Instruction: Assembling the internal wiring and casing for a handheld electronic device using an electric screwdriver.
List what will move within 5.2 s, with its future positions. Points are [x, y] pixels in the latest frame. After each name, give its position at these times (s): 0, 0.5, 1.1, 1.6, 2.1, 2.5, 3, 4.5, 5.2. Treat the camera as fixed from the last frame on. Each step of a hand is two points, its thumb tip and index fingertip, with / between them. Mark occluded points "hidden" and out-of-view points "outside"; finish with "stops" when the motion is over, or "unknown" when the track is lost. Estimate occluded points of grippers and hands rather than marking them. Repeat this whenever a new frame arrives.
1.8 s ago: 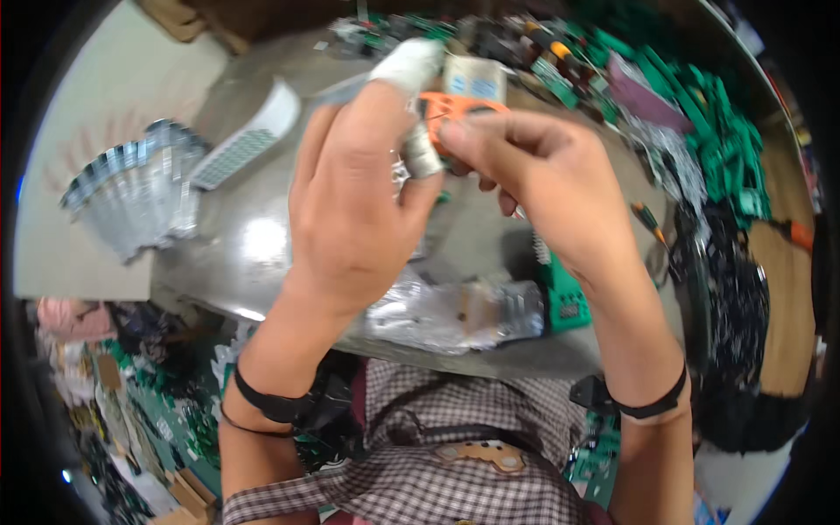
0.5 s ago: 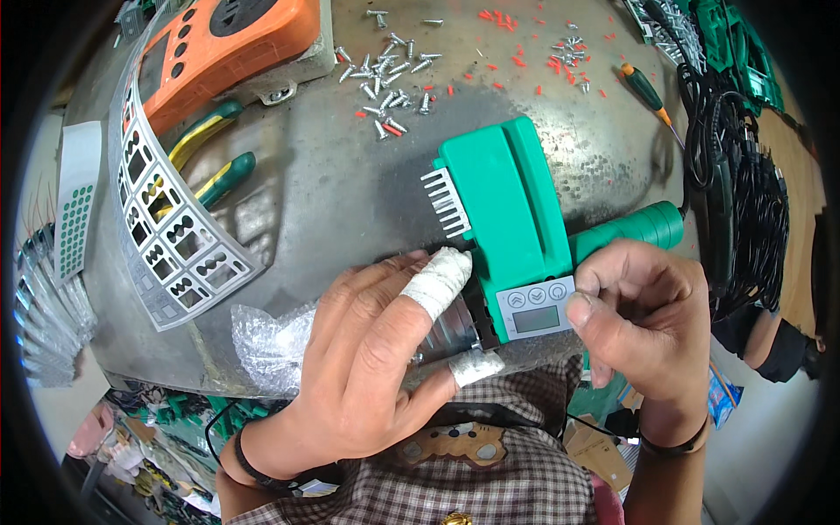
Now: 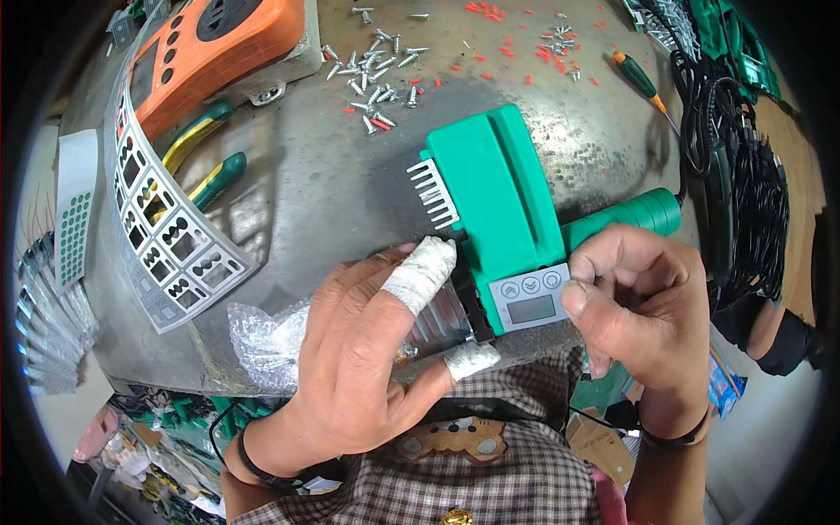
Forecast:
assembled green device with wrapped plate: [499, 217] [496, 213] [499, 214] [501, 217] [517, 205] [499, 300] [199, 434] hidden hidden
grey control panel sticker: [530, 298] [527, 295] [534, 273] [517, 279] hidden hidden hidden hidden hidden
bubble-wrapped heating plate with red wires: hidden hidden hidden hidden hidden hidden hidden [52, 241] [391, 259]
left hand: [464, 361]/[430, 252] [461, 353]/[447, 266] [496, 350]/[444, 236] [455, 314]/[444, 230] [507, 302]/[490, 174] [673, 352]/[700, 298] [220, 464]/[214, 451] unknown
right hand: [561, 296]/[579, 297] [558, 297]/[574, 297] [497, 267]/[560, 181] [562, 311]/[560, 275] [576, 279]/[564, 240] [723, 107]/[737, 74] [358, 445]/[286, 413] [732, 145]/[730, 134] [671, 273]/[689, 185]

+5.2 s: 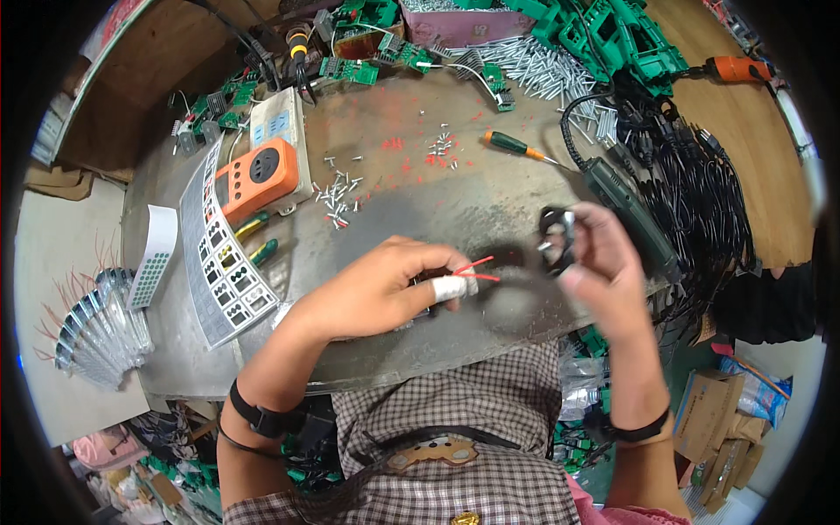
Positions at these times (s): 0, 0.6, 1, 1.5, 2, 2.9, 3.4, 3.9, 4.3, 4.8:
bubble-wrapped heating plate with red wires: [361, 299] [342, 312] [334, 309] [328, 308] stops
black plastic spacer: [556, 240] [429, 291] [434, 301] [429, 301] hidden hidden hidden hidden hidden [446, 288]
green casing half with handle: hidden [626, 61] [638, 80] [615, 121] [369, 249] [393, 251] [451, 276] [434, 256] [445, 248] [516, 258]
long silver screws: hidden hidden hidden hidden hidden [508, 177] [499, 274] [446, 277] [437, 278] [470, 303]
left hand: [455, 291]/[462, 286] [452, 328]/[460, 270] [455, 327]/[460, 263] [455, 327]/[450, 244] [393, 330]/[433, 206] [379, 302]/[405, 270] [406, 295]/[400, 242] [389, 277]/[408, 252] [359, 244]/[398, 231] [440, 330]/[438, 247]
right hand: [558, 277]/[567, 205] [630, 80]/[639, 49] [630, 85]/[650, 87] [600, 146]/[625, 106] [483, 285]/[459, 260] [502, 153]/[491, 143] [498, 242]/[494, 215] [461, 270]/[459, 237] [503, 326]/[535, 259] [555, 273]/[526, 243]

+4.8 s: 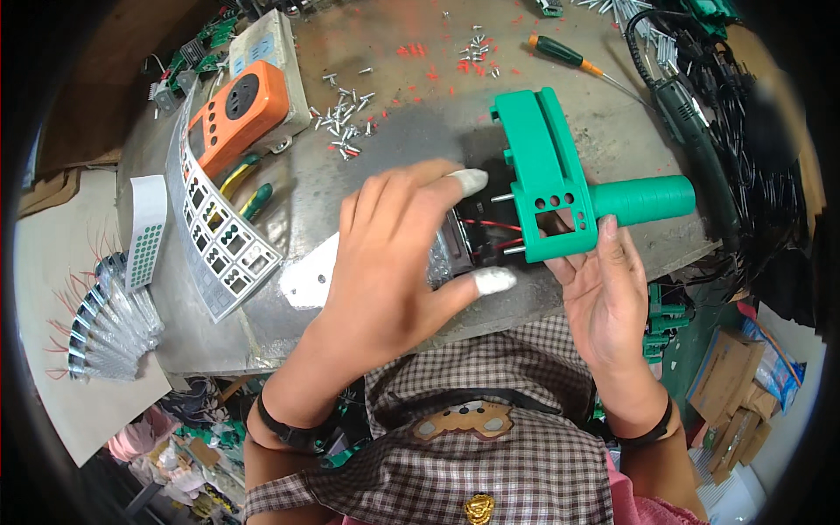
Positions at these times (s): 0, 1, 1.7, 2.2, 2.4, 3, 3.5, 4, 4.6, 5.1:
strip of green dot stickers: [146, 234] [146, 234] [146, 234] [146, 234] [146, 234] [146, 234] [146, 234] [146, 234] [267, 229] [411, 139]
bubble-wrapped heating plate with red wires: [328, 269] [394, 271] [399, 292] [399, 281] [407, 285] [401, 303] [339, 290] [428, 243] stops
black plastic spacer: [479, 230] hidden [450, 256] [452, 248] [453, 258] [454, 256] [450, 263] [444, 232] stops
green casing half with handle: [564, 190] [534, 186] [534, 183] [527, 189] [527, 197] [515, 187] [504, 206] [455, 185] stops
dark electric screwdriver: [698, 151] [686, 139] [677, 188] [671, 201] [678, 201] [675, 155] [657, 155] [716, 141] [699, 162] [699, 162]
left hand: [472, 280]/[467, 177] [499, 163]/[498, 150] [506, 152]/[502, 149] [517, 137]/[506, 136] [511, 153]/[505, 145] [473, 104]/[475, 115] [494, 126]/[482, 109] [351, 100]/[294, 44] [214, 245]/[154, 151] [362, 199]/[317, 32]
right hand: [616, 212]/[574, 172] [687, 173]/[714, 134] [775, 158]/[751, 140] [771, 185]/[749, 168] [770, 172]/[735, 133] [773, 121]/[742, 102] [749, 115]/[725, 108] [742, 97]/[719, 77] [303, 191]/[246, 161] [464, 155]/[472, 133]

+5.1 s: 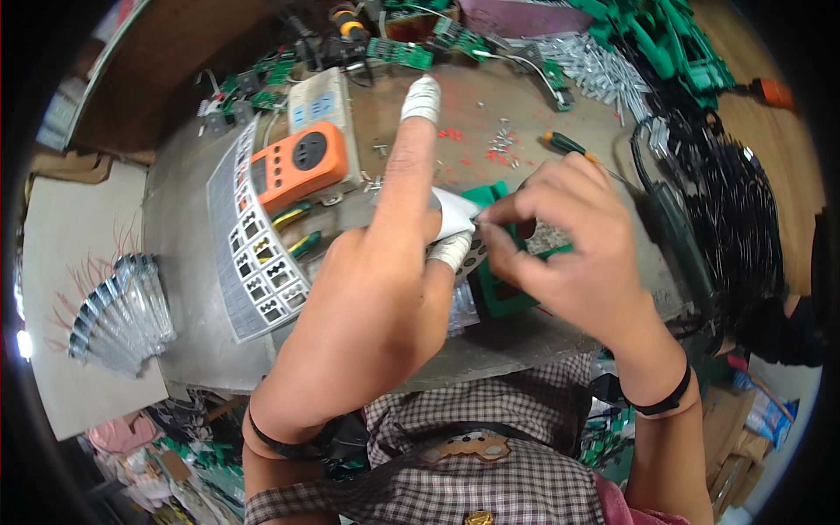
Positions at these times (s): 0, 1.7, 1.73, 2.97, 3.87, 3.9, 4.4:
strip of green dot stickers: [453, 214] [181, 254] stops
bubble-wrapped heating plate with red wires: [459, 304] [389, 310] [387, 309] [352, 326] [354, 309] [354, 309] [381, 312]
green casing half with handle: [501, 269] [525, 312] [526, 313] [505, 298] stops
circuit board with heatsink and sensor wire: hidden hidden hidden [610, 256] [687, 300] [688, 301] [665, 312]
left hand: [422, 262]/[409, 124] [497, 299]/[515, 242] [497, 299]/[513, 241] [475, 301]/[476, 231] [474, 312]/[508, 267] [469, 289]/[508, 233] [467, 282]/[525, 222]
right hand: [499, 237]/[509, 224] [552, 250]/[548, 224] [546, 241]/[543, 219] [563, 264]/[555, 232] [644, 293]/[652, 269] [648, 294]/[657, 272] [627, 308]/[630, 298]

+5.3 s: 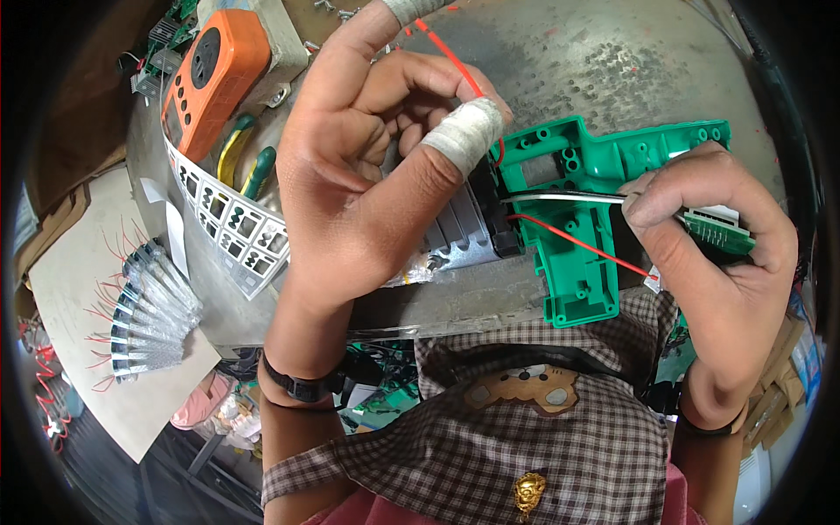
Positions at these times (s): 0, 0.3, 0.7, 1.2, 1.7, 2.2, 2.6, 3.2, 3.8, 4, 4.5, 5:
bubble-wrapped heating plate with red wires: [440, 236] [441, 236] [437, 238] [349, 239] [349, 239] [349, 239] [349, 239] [349, 239] [364, 247] [361, 239] [292, 286] [292, 286]
green casing half with handle: [571, 190] [571, 190] [571, 190] [571, 190] [571, 190] [571, 190] [571, 190] [571, 190] [584, 194] [592, 182] [597, 188] [597, 188]
circuit board with heatsink and sensor wire: [715, 234] [715, 232] [682, 229] [596, 173] [627, 239] [589, 226] [575, 269] [558, 223] [571, 269] [565, 247] [568, 237] [568, 237]
left hand: [464, 129]/[426, 2] [473, 125]/outside [469, 125]/outside [509, 297]/[555, 274] [542, 220]/[544, 89] [519, 211]/[564, 41] [550, 197]/[530, 42] [423, 203]/[443, 70] [574, 148]/[523, 86] [562, 118]/[505, 81] [543, 149]/[522, 30] [536, 82]/[552, 39]
right hand: [640, 223]/[645, 213] [638, 216]/[645, 211] [597, 231]/[606, 216] [603, 194]/[573, 103] [589, 177]/[580, 65] [625, 327]/[617, 249] [583, 341]/[559, 280] [671, 233]/[651, 144] [567, 128]/[552, 88] [635, 125]/[594, 63] unknown

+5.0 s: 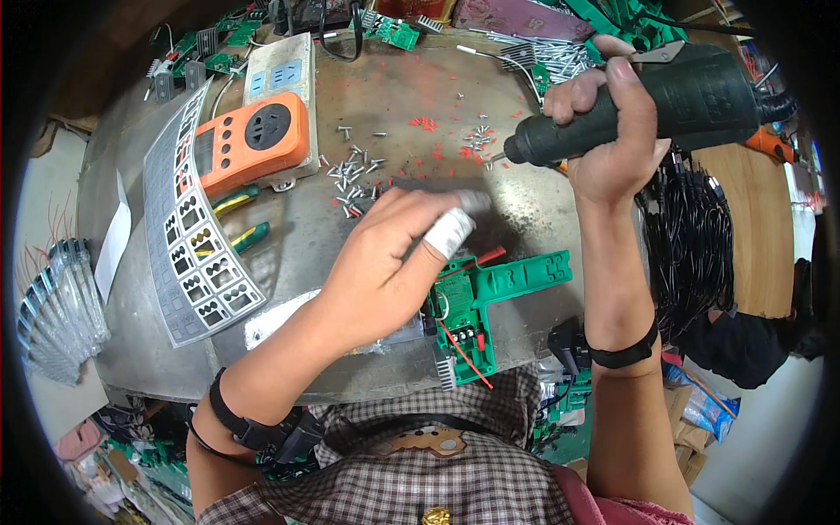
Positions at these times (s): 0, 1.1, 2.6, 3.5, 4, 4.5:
dark electric screwdriver: [643, 108] [670, 345] [692, 337] [574, 384] [579, 385] [591, 372]
left hand: [460, 240]/[474, 216] [489, 283]/[505, 203] [457, 346]/[492, 338] [445, 314]/[461, 297] [436, 301]/[464, 293] [437, 308]/[473, 295]
right hand: [627, 72]/[596, 38] [780, 409]/[783, 329] [764, 375]/[731, 240] [704, 439]/[643, 408] [688, 463]/[656, 403] [695, 440]/[682, 376]

